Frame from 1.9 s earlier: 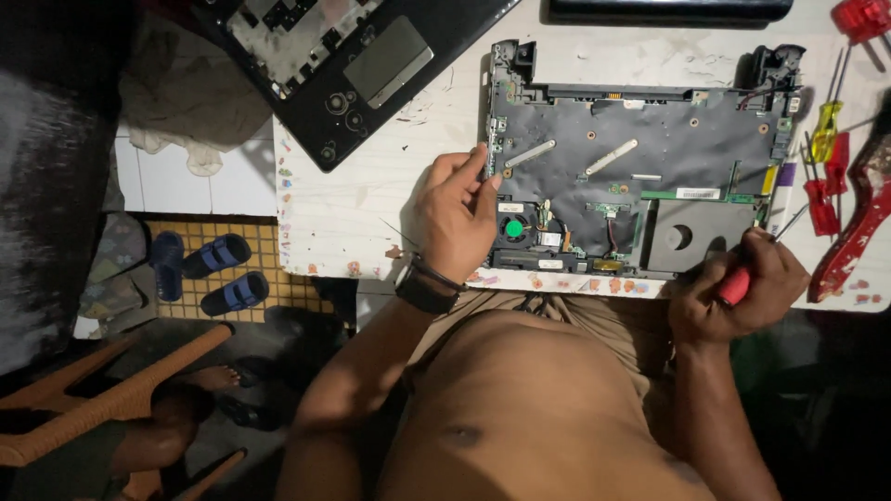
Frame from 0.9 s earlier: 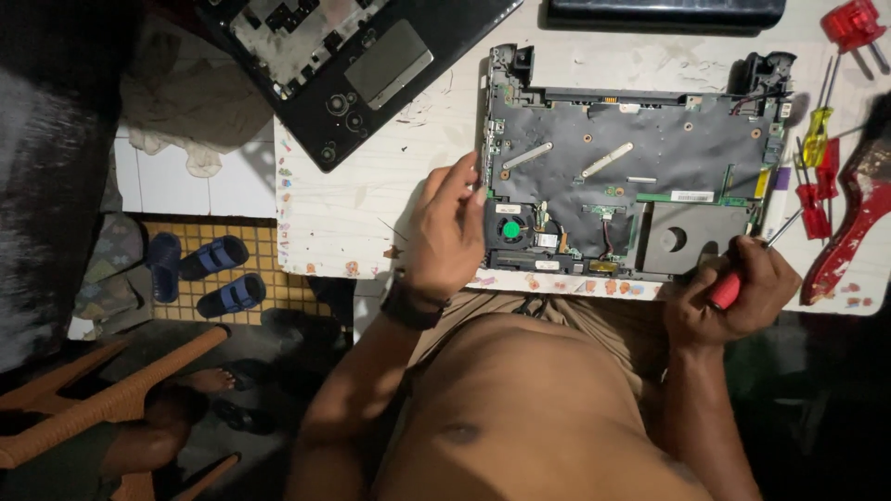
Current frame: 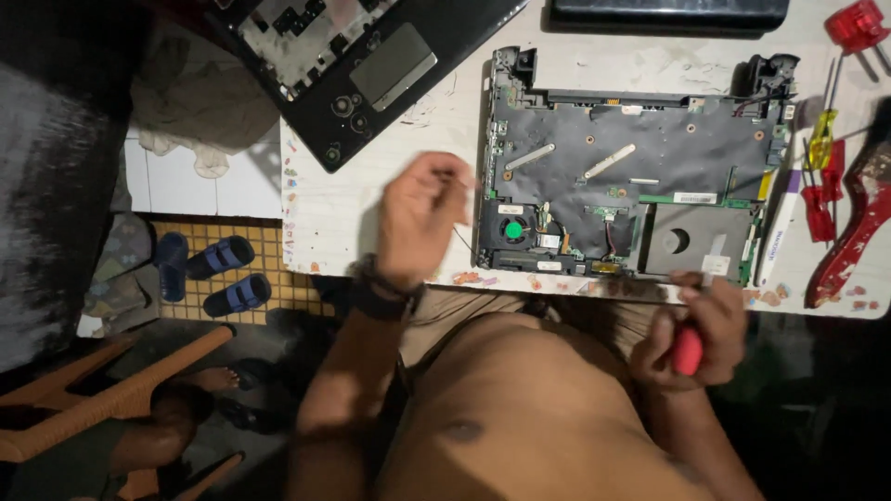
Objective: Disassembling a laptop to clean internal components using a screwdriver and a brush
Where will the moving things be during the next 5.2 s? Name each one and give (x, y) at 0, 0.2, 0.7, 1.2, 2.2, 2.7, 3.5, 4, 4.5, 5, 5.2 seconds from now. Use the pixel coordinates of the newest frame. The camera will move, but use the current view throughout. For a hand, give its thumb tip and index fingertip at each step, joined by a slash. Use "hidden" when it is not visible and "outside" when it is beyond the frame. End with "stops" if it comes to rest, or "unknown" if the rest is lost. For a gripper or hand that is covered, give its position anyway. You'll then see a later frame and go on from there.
red-handled screwdriver: (693, 320) (628, 321) (604, 343) (604, 342) (648, 310) (610, 158) (543, 111) (529, 109) (512, 94) (501, 95) (514, 102)
left hand: (461, 178)/(463, 172) (520, 203)/(526, 196) (547, 238)/(565, 223) (557, 256)/(572, 251) (547, 238)/(564, 227) (490, 184)/(485, 152) (489, 186)/(485, 156) (498, 175)/(479, 149) (508, 130)/(503, 122) (501, 129)/(504, 110) (510, 127)/(508, 111)
right hand: (668, 313)/(680, 294) (603, 328)/(606, 314) (591, 361)/(583, 337) (592, 359)/(582, 339) (610, 305)/(631, 282) (582, 163)/(601, 156) (522, 122)/(546, 121) (499, 120)/(544, 120) (502, 116)/(510, 67) (502, 119)/(509, 86) (474, 116)/(533, 94)

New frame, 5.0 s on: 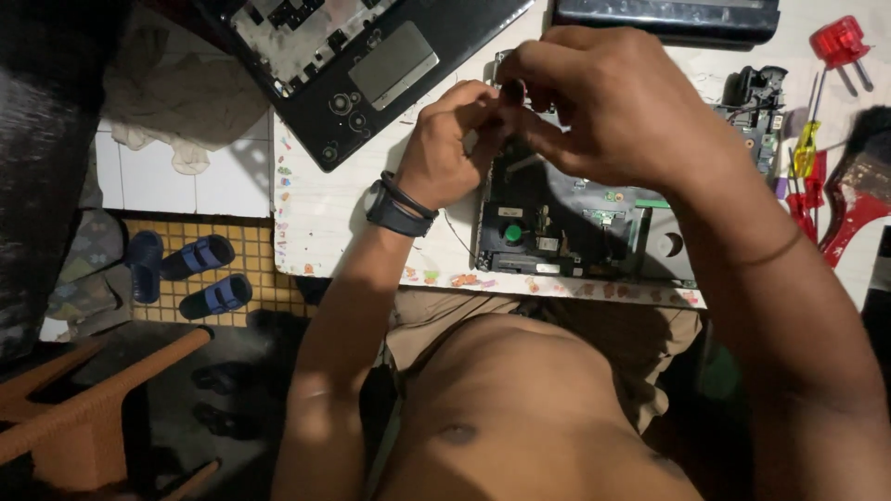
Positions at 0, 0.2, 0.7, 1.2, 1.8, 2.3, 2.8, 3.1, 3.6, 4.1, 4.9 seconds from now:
red-handled screwdriver: (512, 95) (524, 102) (523, 100) (519, 101) (514, 98) (522, 100) (525, 94) (531, 91) (526, 96) stops
left hand: (505, 129)/(509, 110) (515, 126)/(514, 111) (512, 122)/(516, 101) (509, 126)/(515, 113) (506, 127)/(511, 119) (509, 128)/(517, 123) (505, 127)/(512, 112) (482, 123)/(485, 105) (487, 130)/(487, 129) (498, 134)/(488, 109) (481, 136)/(495, 126)
right hand: (512, 119)/(521, 85) (483, 115)/(544, 94) (485, 122)/(546, 80) (498, 111)/(537, 87) (507, 119)/(526, 99) (495, 111)/(534, 99) (495, 106)/(547, 98) (494, 101)/(558, 99) (499, 93)/(566, 103) (480, 75)/(536, 82) (477, 105)/(557, 100)

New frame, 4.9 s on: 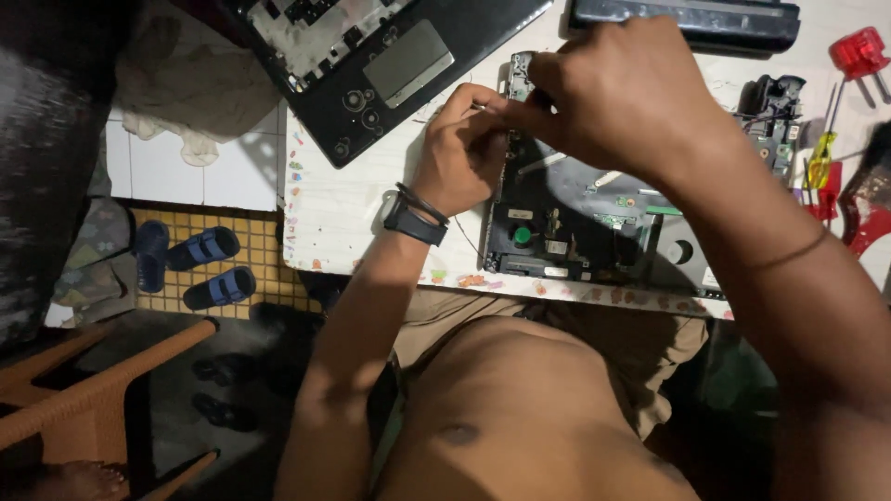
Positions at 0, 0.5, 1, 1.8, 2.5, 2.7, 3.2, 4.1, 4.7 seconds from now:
red-handled screwdriver: (539, 100) (526, 104) (526, 110) (542, 114) (558, 117) (629, 211) (805, 303) (771, 293) (775, 298)
left hand: (495, 135)/(510, 126) (526, 130)/(522, 125) (524, 129)/(510, 136) (510, 134)/(514, 127) (518, 129)/(514, 125) (524, 132)/(525, 114) (543, 286)/(539, 230) (522, 227)/(502, 183) (500, 185)/(499, 174)
right hand: (493, 104)/(573, 102) (523, 112)/(539, 101) (527, 114)/(545, 105) (510, 97)/(549, 105) (543, 111)/(607, 125) (641, 225)/(652, 207) (856, 295)/(817, 280) (754, 276)/(750, 280) (753, 277)/(751, 292)

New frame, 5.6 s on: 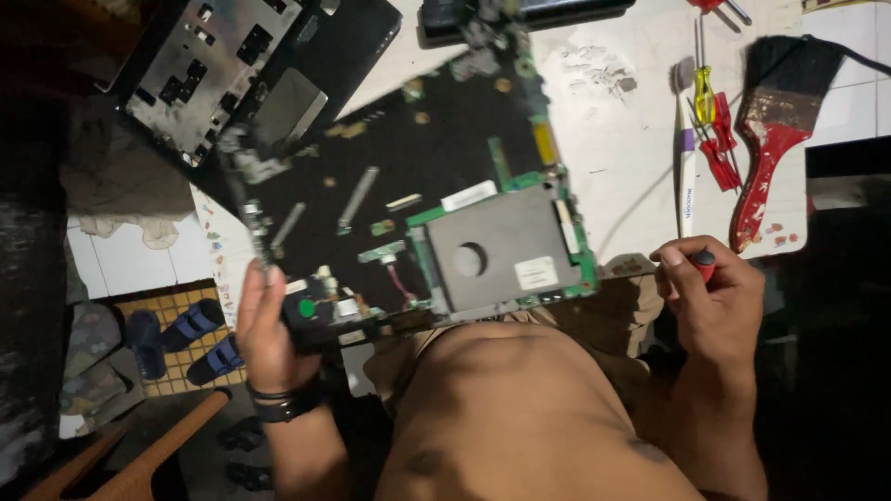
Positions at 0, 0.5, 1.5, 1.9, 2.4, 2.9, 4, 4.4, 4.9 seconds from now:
red-handled screwdriver: (697, 263) (673, 280) (679, 236) (677, 219) (677, 225) (664, 230) (657, 232) (658, 231) (661, 238)
laptop base with exposed motherboard: (411, 209) (490, 236) (510, 198) (513, 181) stops
left hand: (281, 271)/(279, 241) (359, 270)/(355, 249) (389, 230)/(365, 208) (406, 215)/(371, 192) (423, 228)/(378, 197) (492, 277)/(453, 204) (474, 280)/(448, 212) (471, 276)/(442, 212) (197, 139)/(136, 168)
right hand: (669, 247)/(657, 261) (644, 268)/(637, 273) (655, 227)/(655, 221) (650, 208)/(653, 199) (655, 210)/(657, 200) (632, 222)/(655, 202) stops

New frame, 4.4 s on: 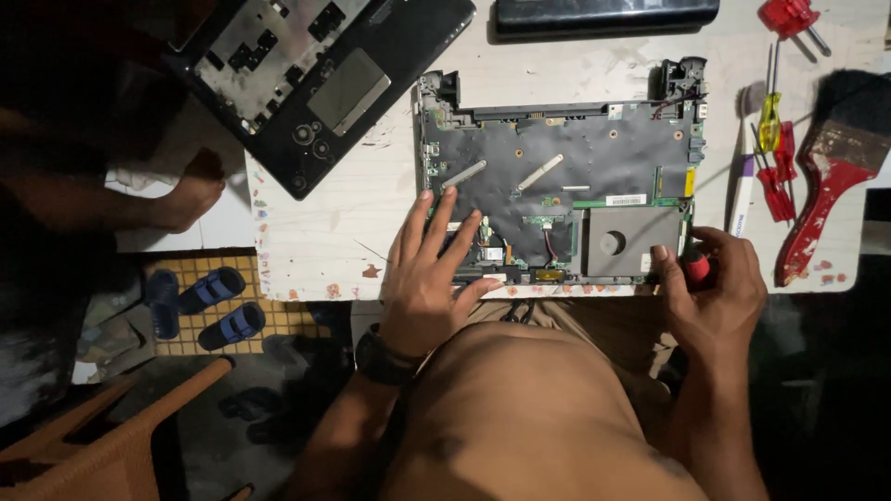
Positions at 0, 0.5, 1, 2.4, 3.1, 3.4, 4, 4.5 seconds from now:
red-handled screwdriver: (693, 262) (696, 269) (696, 268) (712, 282) (690, 267) (684, 265) stops
black laptop top cover with touchpad: (313, 63) (310, 59) (316, 59) (520, 175) (538, 184) stops
left hand: (499, 281)/(480, 214) (254, 115)/(194, 136) (224, 106)/(209, 154) (375, 183)/(386, 179) (419, 196)/(397, 168) stops
right hand: (663, 251)/(695, 235) (661, 251)/(691, 236) (660, 252)/(690, 239) (688, 256)/(690, 234) (664, 248)/(680, 230) (661, 248)/(680, 228) stops

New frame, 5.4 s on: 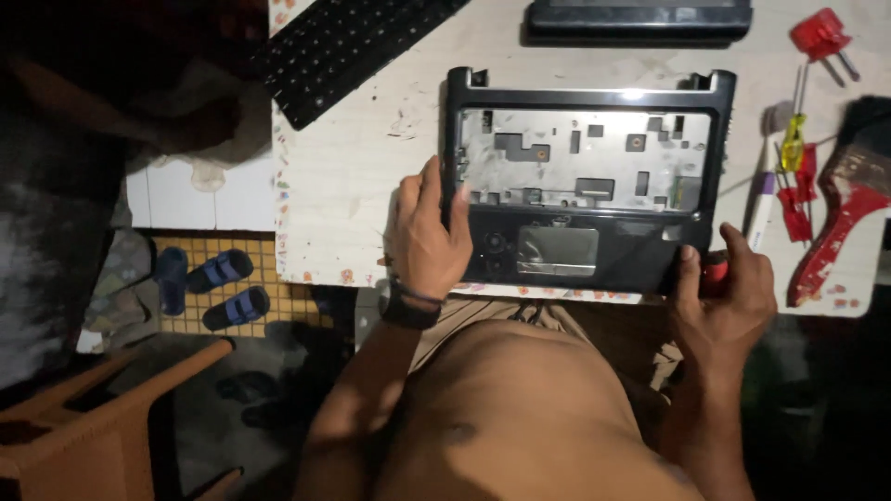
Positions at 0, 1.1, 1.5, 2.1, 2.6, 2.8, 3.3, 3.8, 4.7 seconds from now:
red-handled screwdriver: (716, 270) (704, 278) (695, 276) (696, 278) (703, 277) (714, 272) (706, 270) (711, 268) (708, 260)
left hand: (461, 191)/(438, 159) (529, 296)/(509, 199) (526, 294)/(508, 201) (528, 294)/(507, 200) (525, 290)/(502, 196) (500, 243)/(452, 170) (479, 225)/(461, 176) (454, 170)/(443, 146) (459, 172)/(442, 145)
right hand: (693, 247)/(720, 225) (631, 296)/(697, 221) (631, 299)/(687, 226) (636, 300)/(687, 227) (641, 299)/(697, 221) (663, 277)/(715, 215) (665, 266)/(716, 217) (664, 264)/(713, 219) (666, 253)/(714, 222)

